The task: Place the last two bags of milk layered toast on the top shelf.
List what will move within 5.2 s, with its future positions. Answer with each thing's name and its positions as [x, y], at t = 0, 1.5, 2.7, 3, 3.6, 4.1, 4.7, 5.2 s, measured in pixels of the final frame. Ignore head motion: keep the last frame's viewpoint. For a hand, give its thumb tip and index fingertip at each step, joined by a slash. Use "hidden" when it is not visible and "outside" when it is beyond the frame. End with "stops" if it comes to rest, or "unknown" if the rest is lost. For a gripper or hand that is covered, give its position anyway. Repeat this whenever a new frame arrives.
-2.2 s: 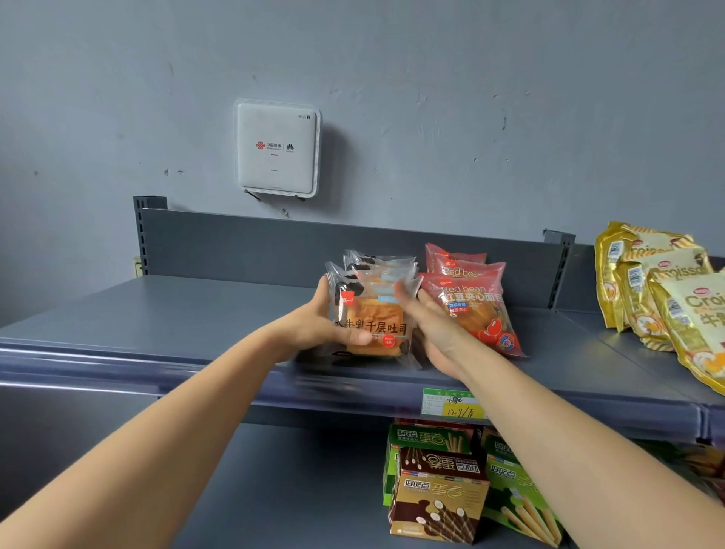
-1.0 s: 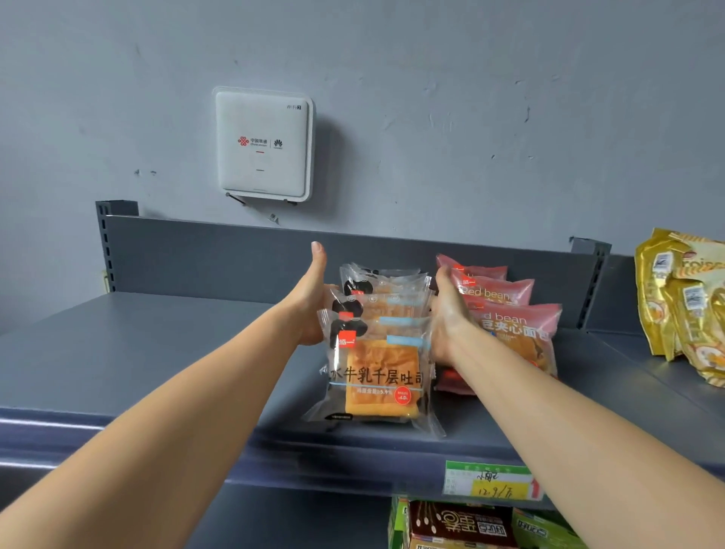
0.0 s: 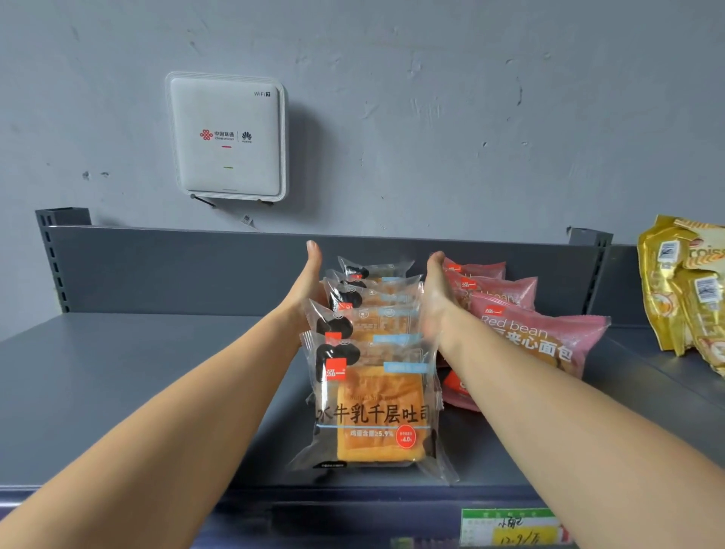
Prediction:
clear bag of milk layered toast: [377, 412] [377, 412] [377, 412] [377, 412] [378, 408] [380, 374] [379, 388] [375, 386]
red bag of red bean bread: [523, 360] [523, 360] [523, 360] [523, 360] [523, 360] [523, 360] [523, 360] [520, 382]
left hand: [316, 240]/[365, 292] [314, 250]/[350, 309] [324, 252]/[365, 306] [329, 271]/[359, 314] [344, 368]/[328, 352] [344, 349]/[318, 315] [339, 346]/[316, 329] [398, 291]/[386, 262]
right hand: [434, 246]/[424, 282] [426, 254]/[380, 299] [440, 256]/[369, 308] [431, 267]/[374, 306] [399, 365]/[402, 348] [395, 339]/[413, 304] [400, 352]/[413, 324] [486, 324]/[497, 306]

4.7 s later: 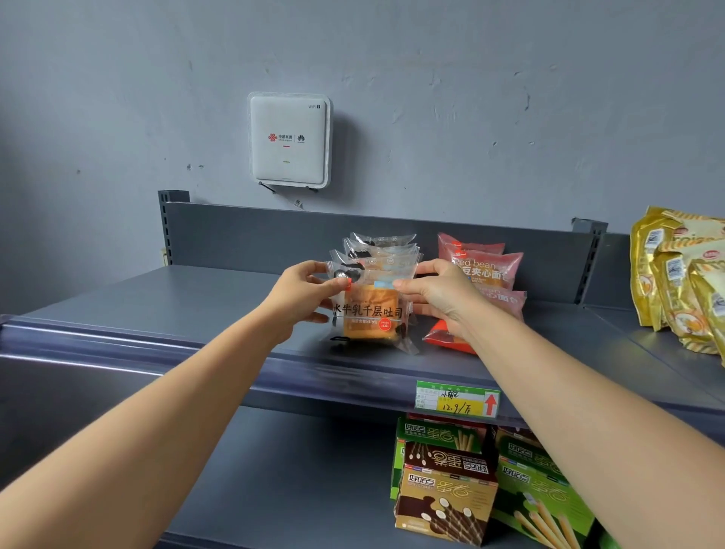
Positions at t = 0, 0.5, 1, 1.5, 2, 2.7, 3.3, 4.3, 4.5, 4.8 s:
red bag of red bean bread: [485, 317] [480, 318] [487, 327] [490, 296] [488, 293] [479, 306] [477, 306] [481, 305] [484, 299] [485, 292]
left hand: [349, 278]/[336, 270] [385, 238]/[381, 221] [494, 311]/[480, 307] [483, 310]/[458, 262] [488, 316]/[491, 273] [432, 220]/[463, 251] [436, 217]/[438, 242] [458, 229]/[427, 260] [464, 243]/[456, 258] [475, 239]/[458, 258]
right hand: [393, 289]/[406, 274] [456, 273]/[469, 263] [490, 314]/[498, 312] [505, 315]/[512, 276] [494, 314]/[490, 276] [536, 233]/[485, 266] [543, 233]/[487, 267] [538, 227]/[532, 277] [506, 237]/[528, 269] [515, 238]/[520, 264]

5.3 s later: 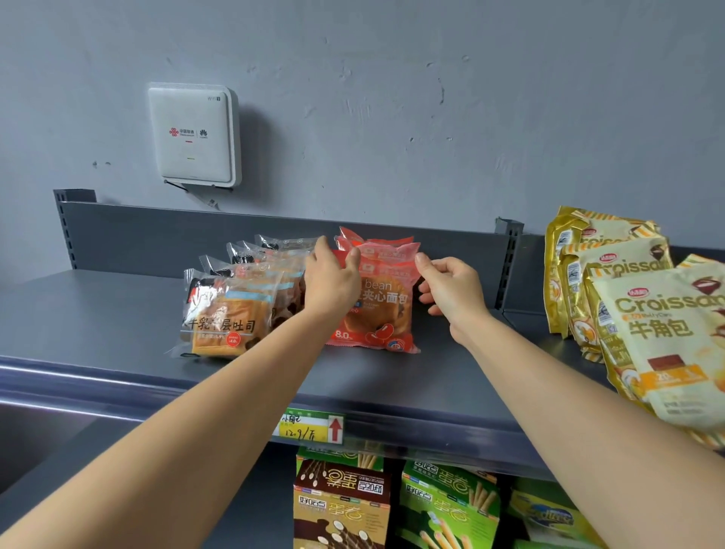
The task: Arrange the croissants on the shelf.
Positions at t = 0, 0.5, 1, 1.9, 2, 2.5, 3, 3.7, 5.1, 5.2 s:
cream and gold croissant bag: [666, 345] [666, 345] [666, 345] [589, 303] [585, 307] [592, 337] [580, 312] [581, 311] [557, 297] [555, 297]
cream and gold croissant bag: [595, 283] [595, 283] [595, 283] [595, 283] [595, 283] [595, 283] [622, 231] [619, 237] [588, 226] [587, 227]
cream and gold croissant bag: [573, 251] [573, 251] [573, 251] [573, 251] [573, 251] [573, 251] [573, 251] [593, 219] [573, 211] [571, 211]
left hand: [354, 244]/[323, 234] [414, 254]/[412, 249] [516, 313]/[510, 317] [662, 332]/[624, 304] [662, 333]/[623, 306] [686, 353]/[636, 316] [662, 321]/[632, 280] [651, 362]/[611, 286] [562, 237]/[612, 268] [562, 236]/[612, 267]
right hand: [420, 252]/[422, 269] [459, 283]/[458, 282] [592, 330]/[588, 325] outside outside [708, 339]/[671, 317] [700, 317]/[683, 282] outside/[663, 293] [711, 252]/[629, 271] [705, 252]/[625, 270]

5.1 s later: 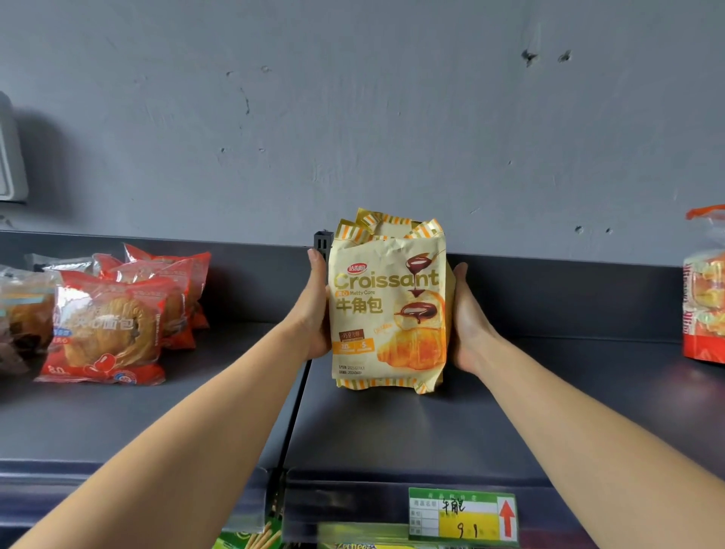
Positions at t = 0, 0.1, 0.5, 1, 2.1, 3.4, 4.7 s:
cream and gold croissant bag: [389, 309] [386, 309] [394, 310] [392, 309] [432, 312] [434, 311] [444, 320]
cream and gold croissant bag: [383, 238] [382, 238] [386, 237] [385, 238] [423, 240] [434, 234] [438, 244]
cream and gold croissant bag: [385, 223] [384, 223] [383, 222] [386, 221] [423, 226] [437, 223] [447, 230]
left hand: [315, 249]/[375, 279] [317, 248]/[374, 278] [325, 249]/[378, 278] [327, 250]/[377, 276] [363, 255]/[414, 281] [412, 241]/[403, 262] [455, 308]/[421, 280]
right hand: [461, 261]/[403, 281] [457, 261]/[399, 281] [458, 265]/[402, 281] [458, 266]/[403, 281] [497, 267]/[442, 282] [504, 251]/[483, 287] [521, 259]/[462, 284]

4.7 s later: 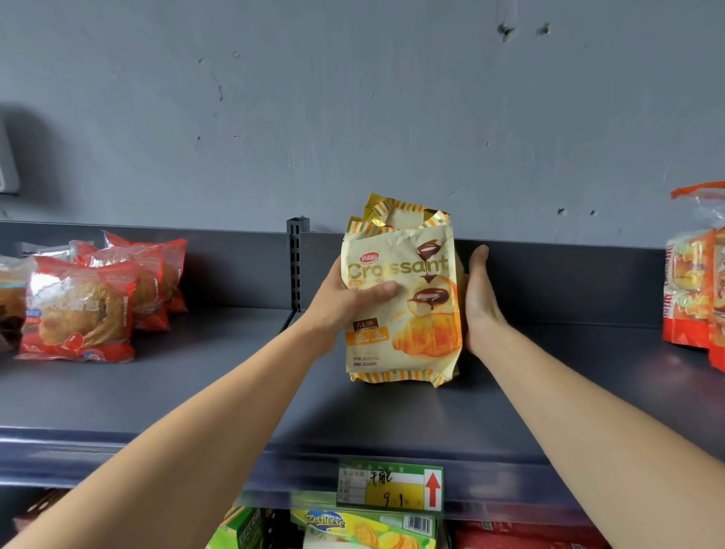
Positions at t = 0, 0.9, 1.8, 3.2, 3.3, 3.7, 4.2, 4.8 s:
cream and gold croissant bag: [402, 302] [393, 289] [394, 296] [390, 298] [389, 298] [385, 299] [384, 312] [391, 301]
left hand: [404, 289]/[379, 263] [392, 288]/[366, 250] [384, 267]/[366, 255] [336, 259]/[340, 255] [335, 262]/[338, 259] [331, 259]/[333, 254] [327, 255]/[330, 253] [354, 273]/[349, 232]
right hand: [479, 241]/[427, 267] [463, 225]/[407, 246] [412, 274]/[409, 278] [429, 285]/[440, 288] [427, 288]/[436, 291] [425, 280]/[435, 283] [430, 276]/[435, 281] [429, 285]/[445, 275]

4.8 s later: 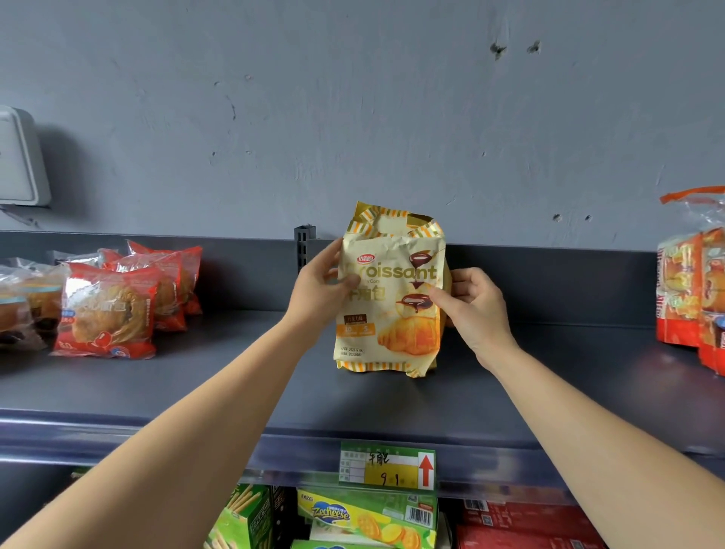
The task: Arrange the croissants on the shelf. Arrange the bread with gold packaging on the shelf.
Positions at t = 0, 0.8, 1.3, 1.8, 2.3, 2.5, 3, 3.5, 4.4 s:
cream and gold croissant bag: [390, 301] [379, 291] [381, 293] [380, 291] [379, 293] [379, 293] [379, 293] [379, 293] hidden
left hand: [356, 276]/[351, 238] [342, 276]/[330, 249] [346, 276]/[346, 260] [334, 267]/[317, 249] [314, 288]/[312, 278] [325, 303]/[333, 307] [398, 339]/[406, 348] [637, 360]/[642, 366] outside
right hand: [425, 287]/[441, 277] [419, 281]/[436, 270] [420, 282]/[437, 276] [426, 281]/[443, 272] [449, 297]/[453, 288] [460, 317]/[457, 318] [529, 371]/[521, 368] outside outside

